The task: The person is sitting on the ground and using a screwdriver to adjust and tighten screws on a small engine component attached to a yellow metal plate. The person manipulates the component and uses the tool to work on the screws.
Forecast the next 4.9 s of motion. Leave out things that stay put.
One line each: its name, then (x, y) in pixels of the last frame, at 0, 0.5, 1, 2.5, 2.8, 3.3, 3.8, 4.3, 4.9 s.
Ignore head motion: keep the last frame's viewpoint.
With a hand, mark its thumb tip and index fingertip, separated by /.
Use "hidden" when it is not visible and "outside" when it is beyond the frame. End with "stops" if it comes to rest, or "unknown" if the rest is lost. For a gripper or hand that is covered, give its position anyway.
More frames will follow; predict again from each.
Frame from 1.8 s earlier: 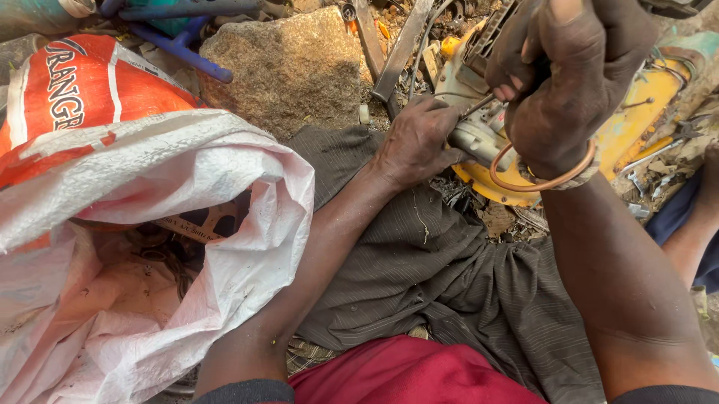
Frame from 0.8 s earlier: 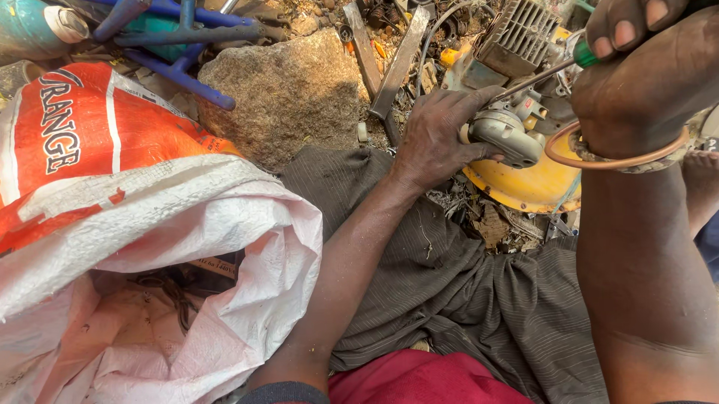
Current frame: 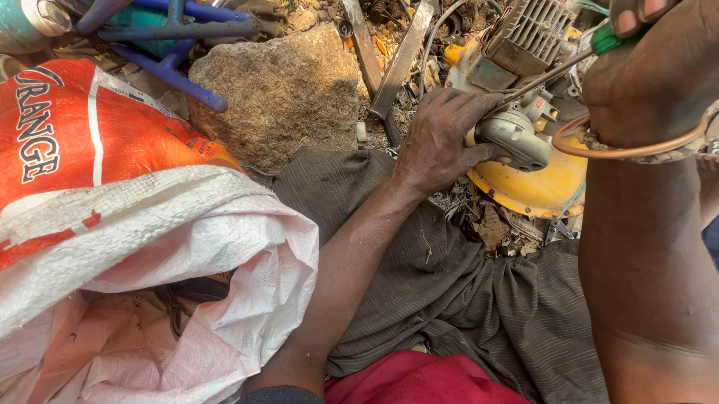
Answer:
green-handled screwdriver: (582, 57) (579, 59) (541, 68) (681, 186) (612, 199) (568, 207) stops
steel hammer: hidden hidden hidden hidden (613, 242) (613, 242) (627, 233) outside outside
grey air filter housing: (512, 139) (511, 139) (504, 148) (489, 145) (473, 150) (478, 156) stops
left hand: (504, 164)/(502, 95) (505, 167)/(503, 89) (488, 168)/(485, 98) (474, 162)/(477, 113) (459, 173)/(459, 106) (451, 130)/(426, 100) (526, 76)/(523, 14) (539, 51)/(530, 30) (461, 33)/(456, 12)
right hand: outside/(641, 28) (633, 19)/(619, 43) (586, 40)/(582, 57) outside/(686, 200) (647, 210)/(648, 212) (612, 188)/(614, 203) (613, 221)/(622, 231) (610, 212)/(612, 218) (634, 235)/(644, 228)

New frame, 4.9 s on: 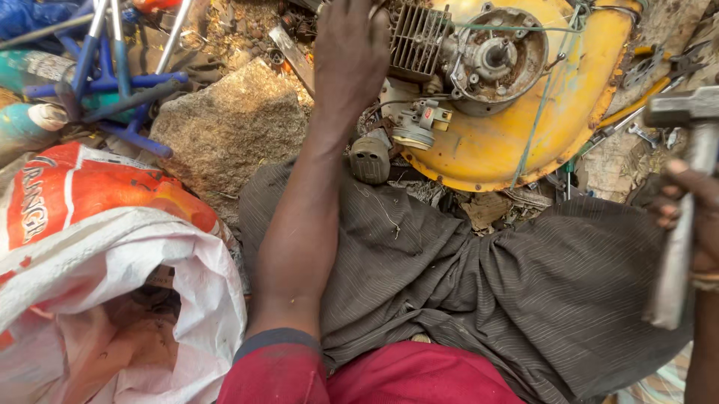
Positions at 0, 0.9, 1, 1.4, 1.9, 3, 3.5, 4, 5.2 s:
green-handled screwdriver: (568, 174) (568, 174) (568, 174) (568, 174) (568, 174) (568, 174) (563, 141) (627, 151) (644, 104)
steel hammer: (697, 174) (659, 175) (656, 175) (666, 177) (681, 179) (694, 211) stops
small engine with yellow blower housing: (517, 92) (509, 95) (509, 95) (509, 95) (509, 95) (509, 95) (509, 95) (509, 95) (557, 88)
grey air filter housing: (370, 158) (413, 238) (407, 281) outside hidden hidden hidden hidden hidden
round metal ring cap: (412, 137) (412, 137) (412, 137) (412, 137) (399, 126) (386, 149) (123, 376) hidden hidden
left hand: (383, 28)/(376, 10) (385, 251)/(398, 219) (374, 287)/(389, 258) (156, 387)/outside (410, 133)/(367, 109) (380, 150)/(376, 118) (136, 346)/(97, 337) (175, 345)/(131, 345) (442, 122)/(446, 87)
right hand: (640, 182)/(654, 172) (599, 167)/(629, 118) (588, 175)/(617, 126) (605, 167)/(632, 115) (623, 183)/(640, 142) (590, 142)/(614, 115) (562, 146)/(572, 114) (622, 114)/(643, 94) (602, 103)/(593, 101)

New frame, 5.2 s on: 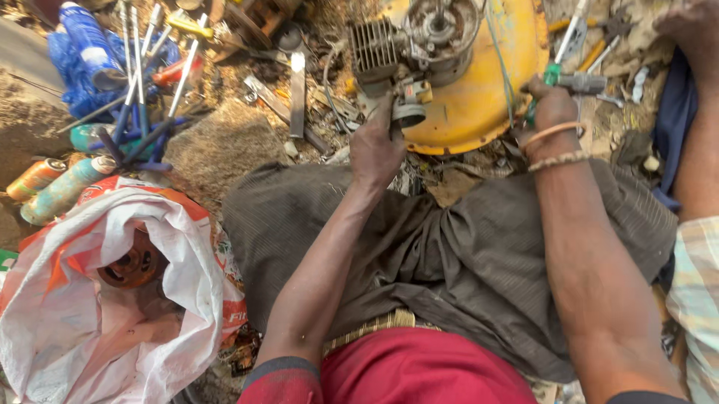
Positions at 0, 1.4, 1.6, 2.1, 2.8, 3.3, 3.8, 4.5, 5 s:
green-handled screwdriver: (557, 62) (396, 195) (392, 192) (403, 185) (395, 191) (479, 162) (413, 169) (411, 162) (401, 160)
small engine with yellow blower housing: (463, 65) (447, 97) (446, 99) (446, 89) (446, 89) (475, 70) (454, 72) stops
left hand: (390, 119)/(384, 90) (392, 118)/(383, 86) (393, 119)/(384, 86) (382, 122)/(367, 103) (393, 129)/(369, 95) (431, 79)/(424, 50) (412, 92)/(394, 49) (419, 89)/(401, 50) (422, 88)/(402, 50)
right hand: (532, 73)/(527, 75) (404, 206)/(395, 202) (403, 197)/(385, 201) (414, 192)/(410, 191) (399, 207)/(399, 199) (476, 186)/(481, 172) (415, 188)/(420, 175) (417, 179)/(413, 172) (413, 176)/(398, 171)

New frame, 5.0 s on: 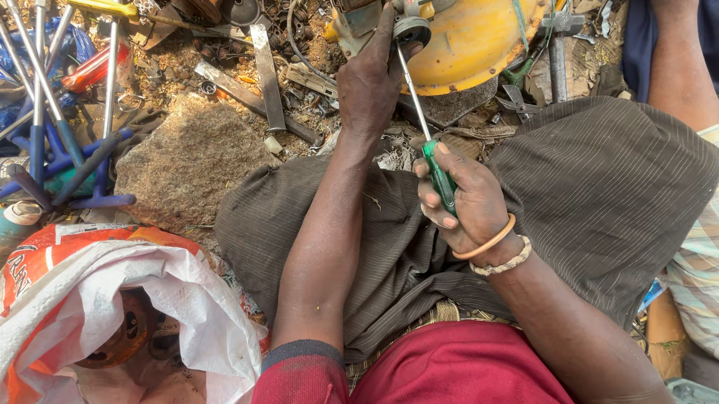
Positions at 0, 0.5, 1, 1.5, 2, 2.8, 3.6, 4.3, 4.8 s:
green-handled screwdriver: (427, 135) (442, 126) (445, 124) (437, 124) (443, 120) (422, 130) (413, 138) stops
left hand: (419, 48)/(391, 4) (418, 55)/(389, 8) (387, 56)/(376, 40) (413, 56)/(422, 72) (405, 52)/(423, 61) (392, 50)/(415, 53) stops
right hand: (444, 149)/(420, 147) (444, 147)/(450, 119) (458, 147)/(470, 119) (434, 175)/(443, 151) (449, 161)/(457, 132) (433, 170)/(410, 165) (411, 185)/(403, 170) (416, 166)/(403, 157) (415, 128)/(397, 140)

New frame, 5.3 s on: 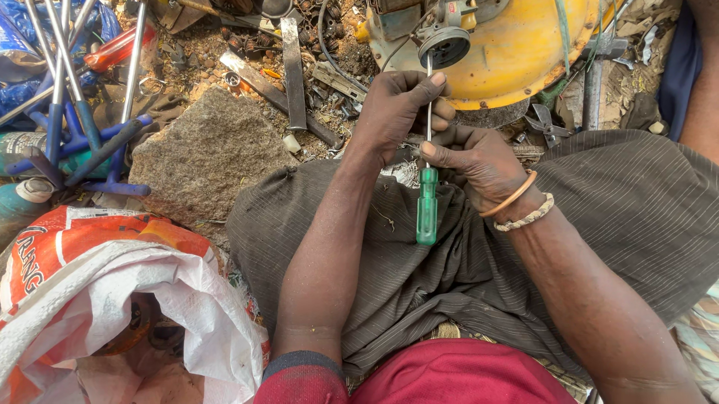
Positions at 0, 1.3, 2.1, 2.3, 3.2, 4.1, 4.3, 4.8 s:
green-handled screwdriver: (428, 157) (426, 155) (436, 160) (440, 160) (437, 153) (437, 160) (439, 162) (448, 160)
left hand: (440, 75)/(446, 90) (428, 64)/(439, 74) (437, 77)/(440, 86) (439, 76)/(440, 86) (430, 68)/(443, 79) (427, 74)/(439, 84) (428, 76)/(441, 87) (444, 82)/(451, 100)
right hand: (432, 145)/(429, 145) (437, 140)/(419, 141) (441, 142)/(432, 147) (446, 139)/(431, 142) (433, 129)/(430, 133) (448, 167)/(430, 171) (448, 169)/(431, 173) (451, 167)/(444, 172)

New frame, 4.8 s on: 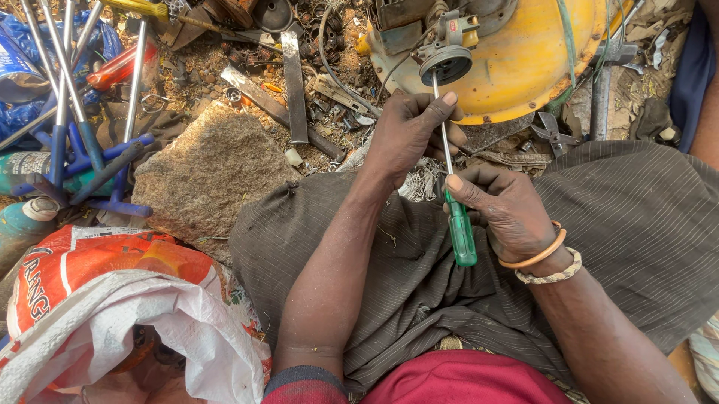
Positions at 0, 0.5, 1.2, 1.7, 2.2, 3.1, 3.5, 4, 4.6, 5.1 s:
green-handled screwdriver: (451, 175) (449, 176) (466, 170) (443, 174) (440, 175) stops
left hand: (446, 96)/(454, 114) (432, 85)/(454, 93) (431, 80)/(453, 89) (427, 79)/(449, 84) (424, 78)/(447, 82) (429, 78)/(449, 84) (426, 79)/(448, 83) (428, 78)/(447, 83) (425, 78)/(446, 80) (436, 85)/(447, 89)
right hand: (453, 182)/(447, 186) (434, 239)/(459, 193) (445, 258)/(473, 178) (461, 219)/(439, 207) (455, 224)/(429, 214) (448, 229)/(423, 208) (446, 236)/(422, 213) (444, 228)/(424, 207) (443, 214)/(423, 201) (447, 212)/(423, 206)

